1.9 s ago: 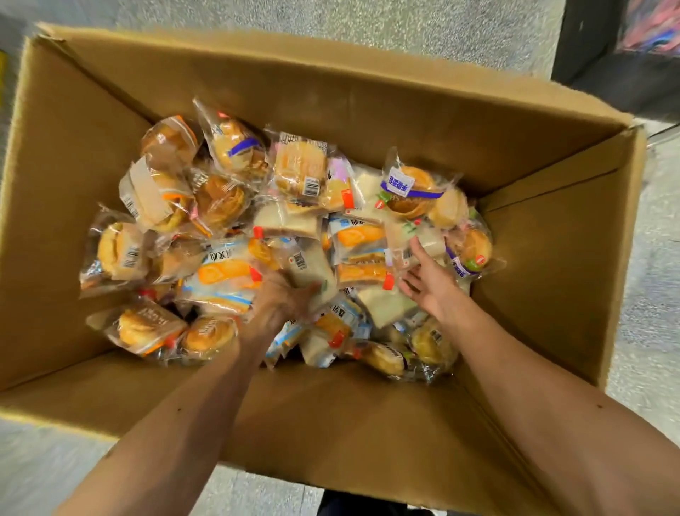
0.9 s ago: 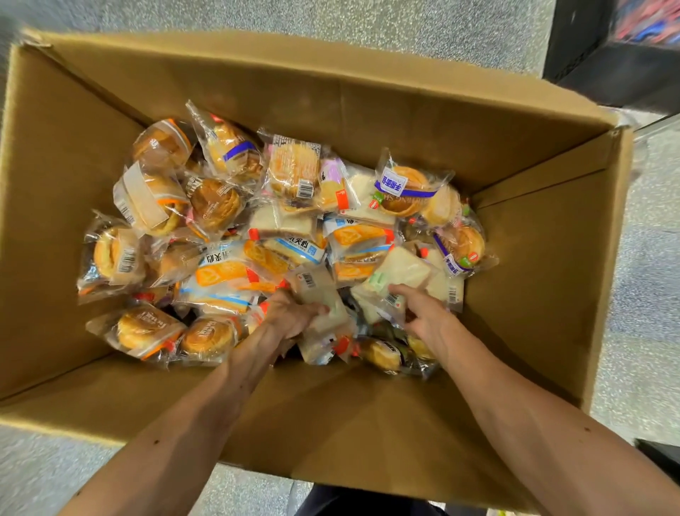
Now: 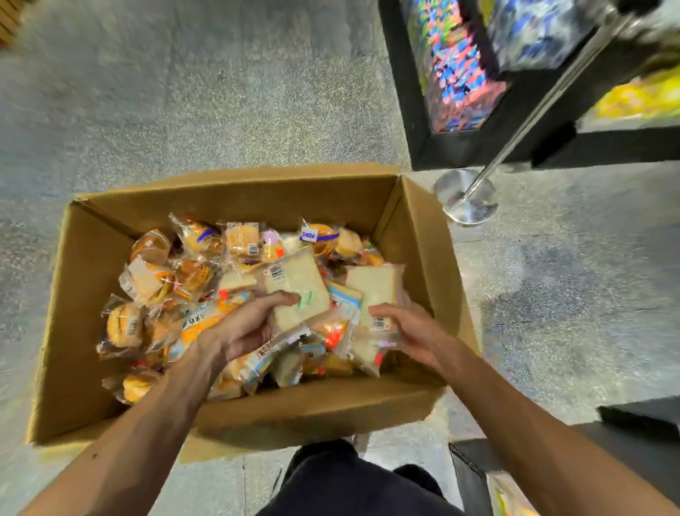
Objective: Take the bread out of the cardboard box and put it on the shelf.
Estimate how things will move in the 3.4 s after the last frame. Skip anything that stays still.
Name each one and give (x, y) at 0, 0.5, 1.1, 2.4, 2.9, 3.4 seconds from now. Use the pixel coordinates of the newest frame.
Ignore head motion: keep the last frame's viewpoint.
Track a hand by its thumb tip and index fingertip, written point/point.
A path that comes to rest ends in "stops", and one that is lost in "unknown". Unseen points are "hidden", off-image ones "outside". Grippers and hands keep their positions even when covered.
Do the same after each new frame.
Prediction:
purple-label sandwich bread pack: (295, 287) (623, 434) outside outside outside hidden
blue-label sandwich bread pack: (336, 317) outside hidden hidden hidden hidden
purple-label sandwich bread pack: (374, 298) outside hidden hidden hidden hidden
blue-label sandwich bread pack: (367, 349) outside hidden hidden hidden hidden
left hand: (301, 305)/(308, 302) outside/(674, 499) unknown
right hand: (366, 316)/(368, 303) outside unknown

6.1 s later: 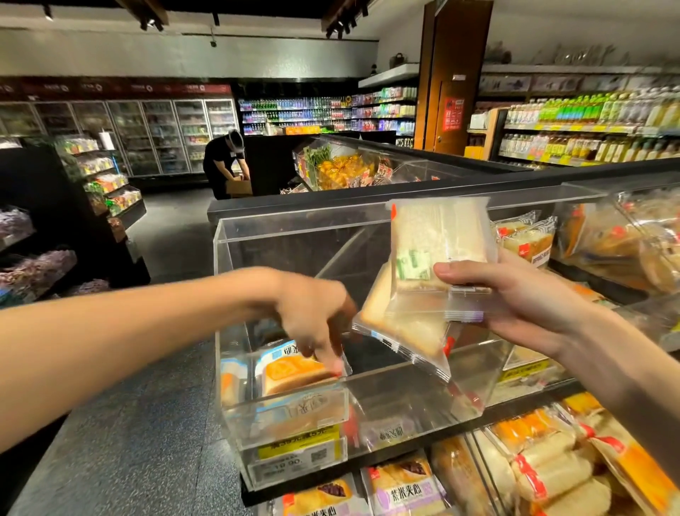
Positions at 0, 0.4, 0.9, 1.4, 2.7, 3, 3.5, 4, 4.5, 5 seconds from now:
purple-label sandwich bread pack: (438, 250) (449, 250) (511, 414) outside (300, 512) (303, 514) (309, 515) (314, 515) stops
blue-label sandwich bread pack: (402, 325) (410, 324) (444, 484) outside outside outside outside (404, 280) (376, 316) (383, 348)
left hand: (327, 379)/(338, 358) (410, 290)/(411, 301) (468, 490)/(434, 440) outside outside outside outside (374, 291)/(337, 271) (351, 327)/(343, 323) (353, 343)/(352, 330)
right hand: (439, 276)/(422, 239) (466, 280)/(461, 281) (580, 511)/(483, 421) outside outside/(313, 509) outside outside/(454, 494) (416, 276)/(441, 231) (394, 299)/(387, 263) (389, 343)/(384, 323)

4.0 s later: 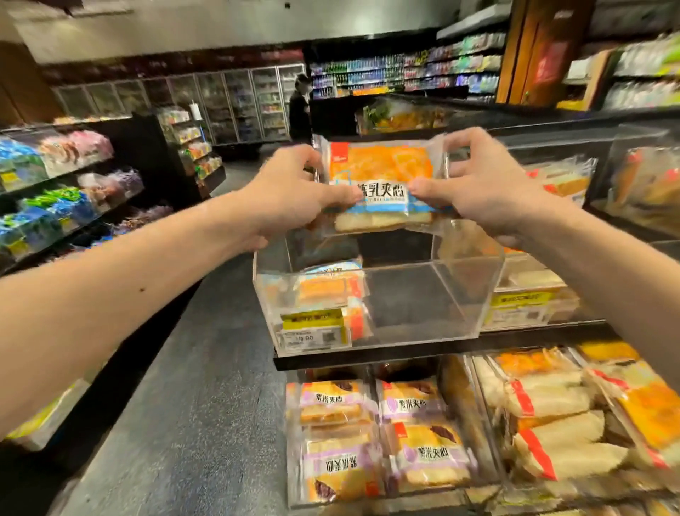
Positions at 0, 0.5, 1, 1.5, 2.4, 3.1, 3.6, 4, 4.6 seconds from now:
blue-label sandwich bread pack: (382, 183) (394, 246) (400, 277) stops
left hand: (365, 196)/(339, 182) (372, 255)/(367, 253) (375, 271)/(378, 264) (367, 216)/(364, 211) unknown
right hand: (403, 189)/(431, 153) (413, 234)/(412, 203) (407, 273)/(408, 260) (379, 213)/(378, 196) unknown

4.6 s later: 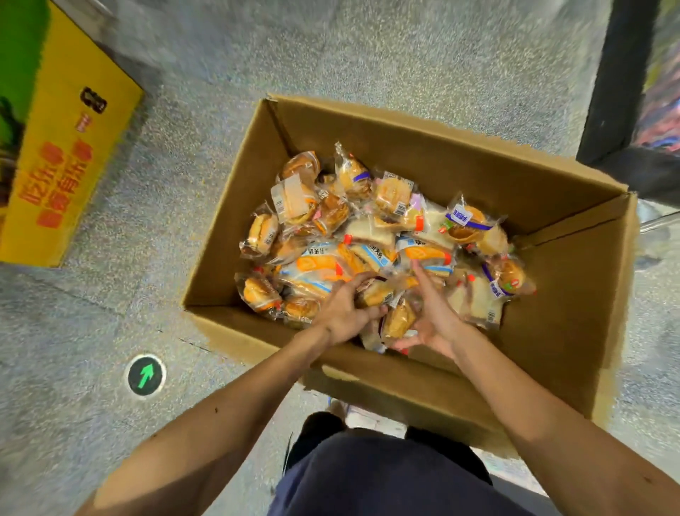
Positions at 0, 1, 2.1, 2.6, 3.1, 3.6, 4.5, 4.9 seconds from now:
purple-striped swirl bread pack: (377, 293) (342, 271) (447, 294) outside hidden hidden hidden hidden
purple-striped swirl bread pack: (401, 320) (337, 310) (433, 341) outside hidden hidden hidden hidden
orange-striped round bun pack: (294, 199) (290, 198) (377, 240) outside hidden hidden hidden hidden
left hand: (392, 307)/(381, 273) (310, 205)/(269, 199) (374, 278)/(373, 210) outside unknown
right hand: (409, 261)/(397, 272) (340, 272)/(361, 275) (451, 304)/(461, 284) outside unknown

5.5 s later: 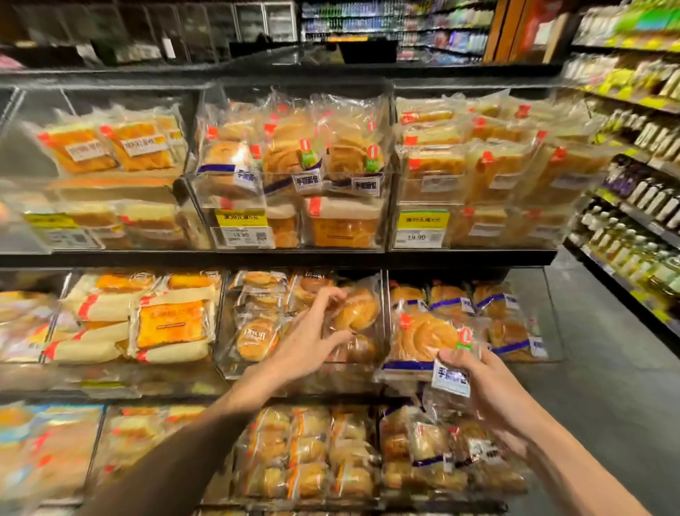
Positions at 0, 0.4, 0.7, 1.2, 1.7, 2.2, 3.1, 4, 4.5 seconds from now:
purple-striped swirl bread pack: (427, 343) (437, 336) (430, 329) (423, 330) (390, 325) (367, 329) (453, 309) (431, 289) (437, 285)
purple-striped swirl bread pack: (444, 402) (451, 395) (441, 386) (436, 383) (405, 381) (416, 369) (525, 348) (529, 326) (479, 315)
orange-striped round bun pack: (354, 309) (353, 296) (350, 292) (357, 289) stops
left hand: (351, 333)/(349, 298) (314, 325)/(344, 296) (311, 322)/(336, 291) (326, 314)/(348, 280) (408, 353)/(403, 298) (386, 343)/(368, 303) (467, 328)/(437, 287) (442, 294)/(429, 284) (516, 341)/(462, 303)
right hand: (433, 353)/(435, 341) (448, 351)/(444, 340) (439, 344)/(435, 335) (435, 338)/(432, 327) (400, 326)/(394, 324) (417, 362)/(420, 351) (535, 339)/(520, 325) (544, 319)/(528, 312) (493, 300)/(486, 305)

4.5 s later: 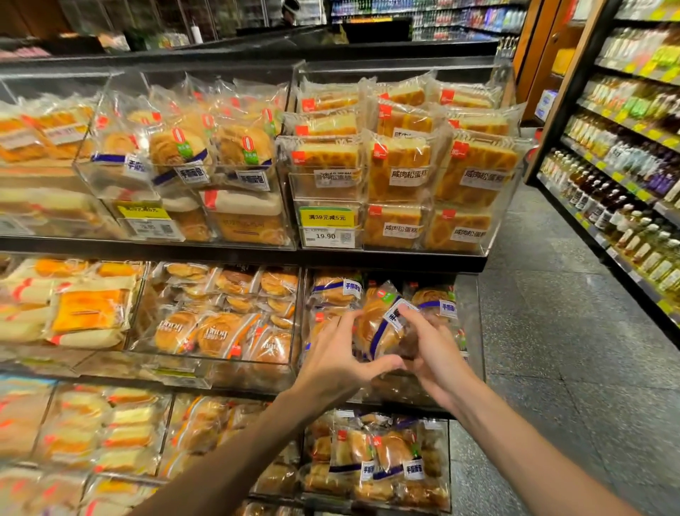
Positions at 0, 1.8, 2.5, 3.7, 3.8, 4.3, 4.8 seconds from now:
left hand: (404, 356)/(368, 309) outside unknown
right hand: (395, 309)/(396, 313) outside unknown

